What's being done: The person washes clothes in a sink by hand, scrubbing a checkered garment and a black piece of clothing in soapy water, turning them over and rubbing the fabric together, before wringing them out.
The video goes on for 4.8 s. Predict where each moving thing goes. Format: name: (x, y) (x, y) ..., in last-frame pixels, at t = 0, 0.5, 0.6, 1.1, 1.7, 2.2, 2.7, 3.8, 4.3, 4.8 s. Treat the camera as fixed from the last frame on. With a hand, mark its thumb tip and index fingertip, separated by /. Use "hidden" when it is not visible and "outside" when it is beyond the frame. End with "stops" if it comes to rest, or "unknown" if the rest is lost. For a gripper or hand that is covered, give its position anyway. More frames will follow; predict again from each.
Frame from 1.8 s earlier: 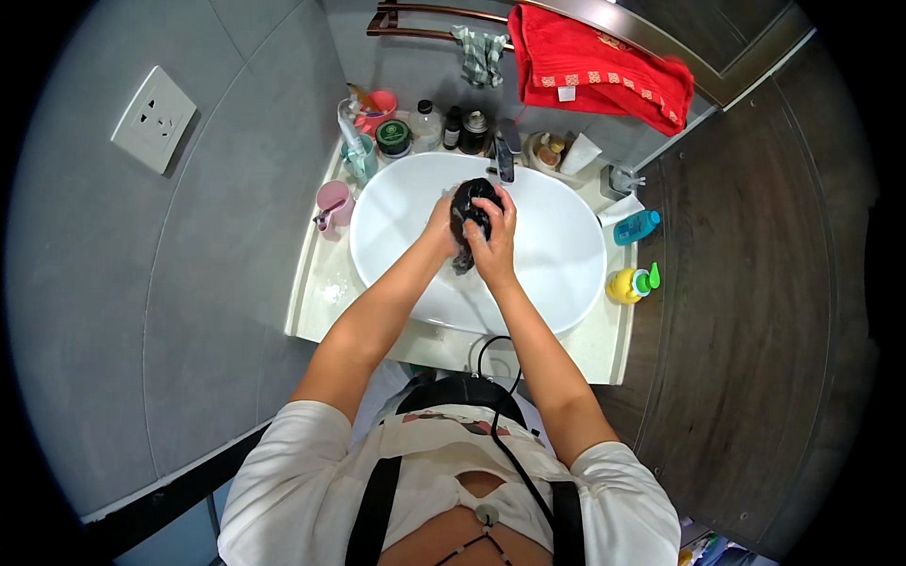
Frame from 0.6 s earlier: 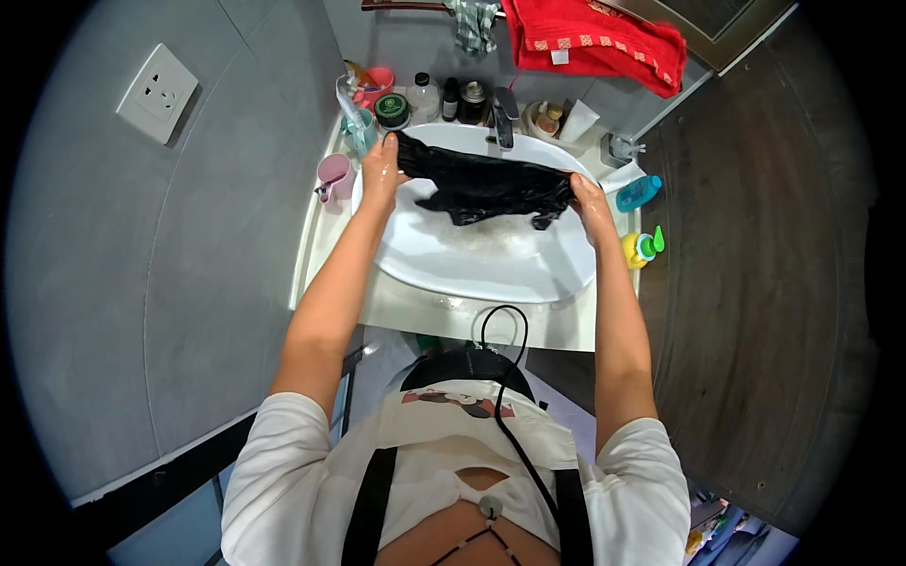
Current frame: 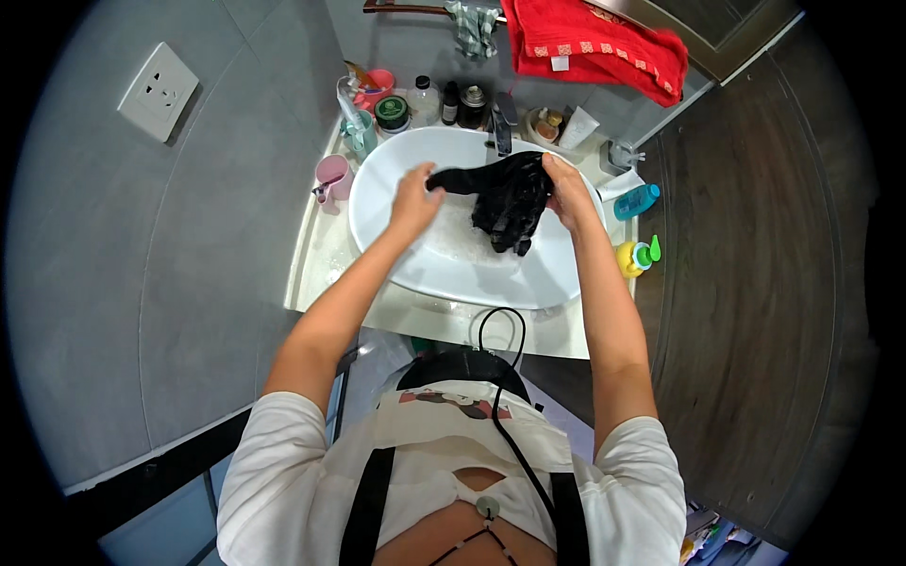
black garment: (507, 195) (474, 208) (465, 208) (452, 206) (466, 204) (457, 214) (455, 213) (465, 218) (448, 212) (442, 221)
left hand: (441, 193)/(433, 167) (465, 179)/(473, 178) (453, 166)/(465, 165) (423, 156)/(437, 158) (431, 164)/(432, 172) (423, 246)/(427, 236) (424, 241)/(427, 237) (431, 186)/(439, 188) (460, 180)/(470, 184) (430, 167)/(443, 176)
right hand: (546, 156)/(532, 161) (538, 164)/(528, 158) (526, 189)/(522, 179) (510, 193)/(503, 189) (567, 164)/(556, 167) (488, 244)/(485, 241) (465, 243)/(468, 236) (500, 204)/(502, 204) (455, 232)/(467, 215) (471, 215)/(472, 187)

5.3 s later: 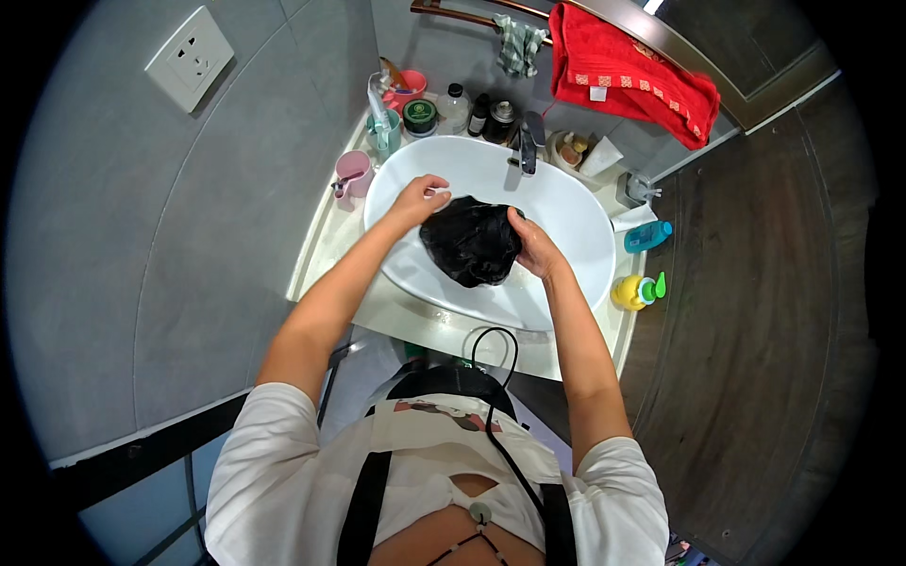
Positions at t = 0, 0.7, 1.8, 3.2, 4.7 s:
black garment: (470, 241) (501, 245) (485, 245) (483, 244) (491, 268)
left hand: (445, 198)/(445, 189) (459, 215)/(464, 212) (458, 211)/(463, 220) (478, 215)/(490, 232) (484, 245)/(479, 243)
right hand: (510, 207)/(491, 220) (545, 225)/(541, 238) (528, 212)/(518, 220) (492, 228)/(491, 226) (510, 236)/(517, 236)

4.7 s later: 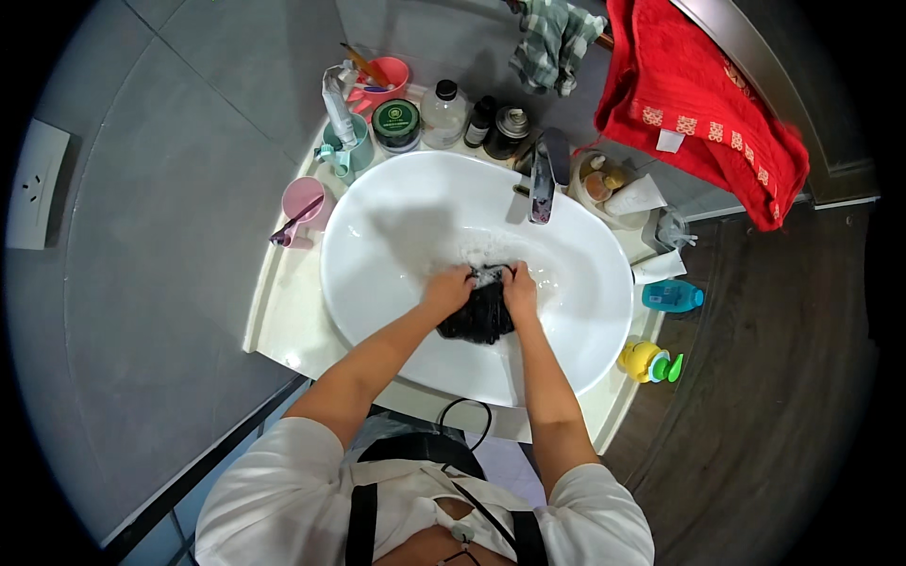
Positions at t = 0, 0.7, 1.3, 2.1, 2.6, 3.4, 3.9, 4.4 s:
black garment: (480, 307) (468, 315) (473, 307) (470, 317) (460, 343) (497, 355) (486, 288) (467, 303)
left hand: (473, 279)/(467, 275) (449, 269)/(445, 269) (483, 259)/(494, 274) (478, 264)/(489, 281) (478, 278)/(497, 293) (479, 329)/(479, 330) (460, 252)/(458, 252) (446, 262)/(440, 259)
right hand: (505, 270)/(514, 269) (463, 268)/(466, 263) (510, 248)/(513, 243) (499, 286)/(497, 279) (486, 302)/(487, 294) (534, 348)/(533, 321) (504, 260)/(504, 256) (479, 270)/(487, 269)

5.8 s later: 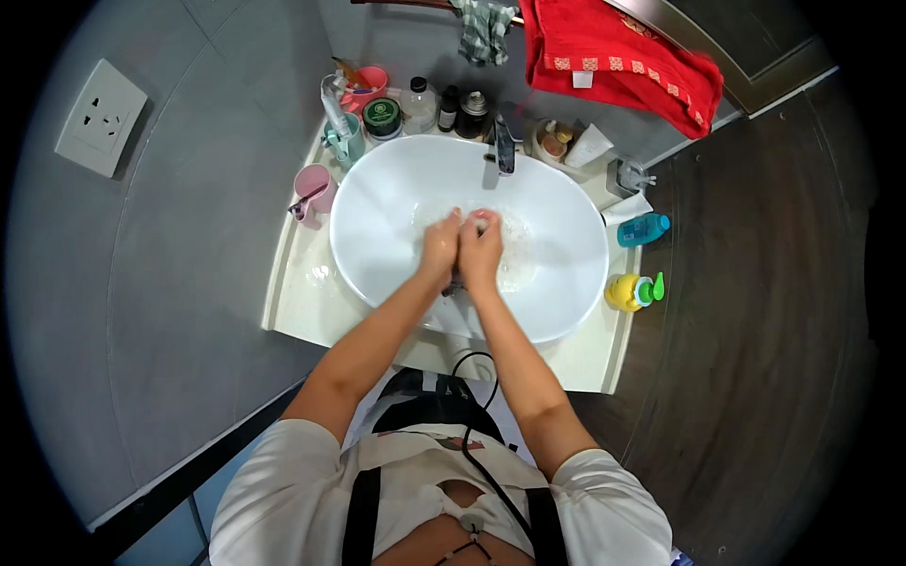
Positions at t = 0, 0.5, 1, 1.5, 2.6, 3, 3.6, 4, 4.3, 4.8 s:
black garment: (456, 276) (464, 272) (452, 275) (504, 288) (482, 261) (480, 284) (460, 261) (459, 243) (478, 251) (457, 255)
left hand: (457, 212)/(468, 229) (460, 225)/(469, 245) (453, 228)/(466, 238) (469, 246)/(491, 258) (466, 242)/(474, 247) (454, 244)/(448, 248) (434, 233)/(428, 232) (434, 200)/(450, 212) (469, 211)/(483, 222) (458, 215)/(472, 231)
right hand: (471, 219)/(476, 216) (480, 210)/(482, 210) (463, 233)/(467, 227) (531, 277)/(537, 285) (478, 220)/(478, 214) (485, 265)/(494, 263) (466, 229)/(471, 224) (467, 235)/(474, 227) (487, 203)/(497, 196) (467, 240)/(470, 235)

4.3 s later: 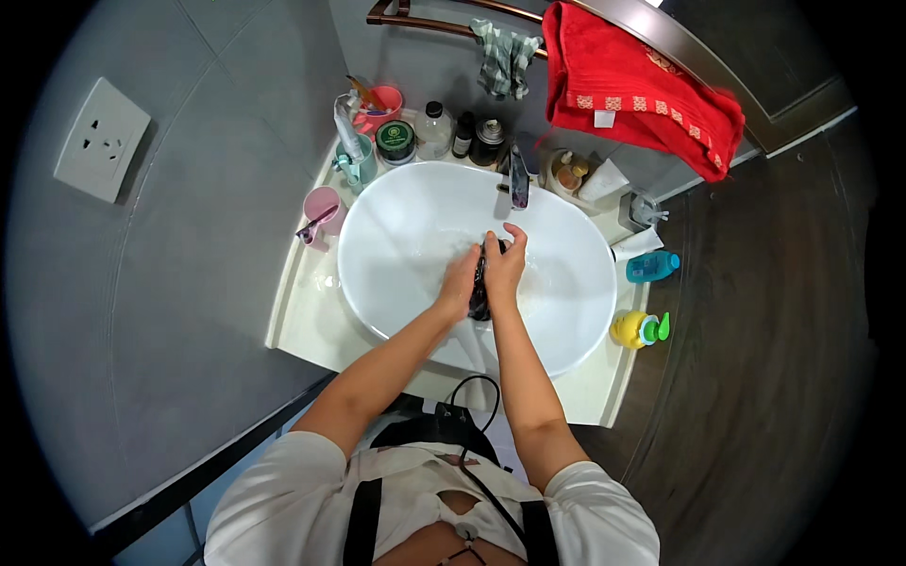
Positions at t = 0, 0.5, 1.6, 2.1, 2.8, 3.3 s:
black garment: (481, 284) (460, 289) (484, 286) (461, 282) stops
left hand: (473, 244)/(487, 254) (462, 248)/(476, 264) (455, 263)/(455, 264) (439, 255)/(432, 255) (432, 232)/(446, 246) (462, 233)/(475, 251)
right hand: (492, 236)/(503, 229) (470, 275)/(474, 270) (497, 254)/(497, 250) (476, 247)/(485, 238) (473, 269)/(482, 260) (475, 254)/(479, 248)

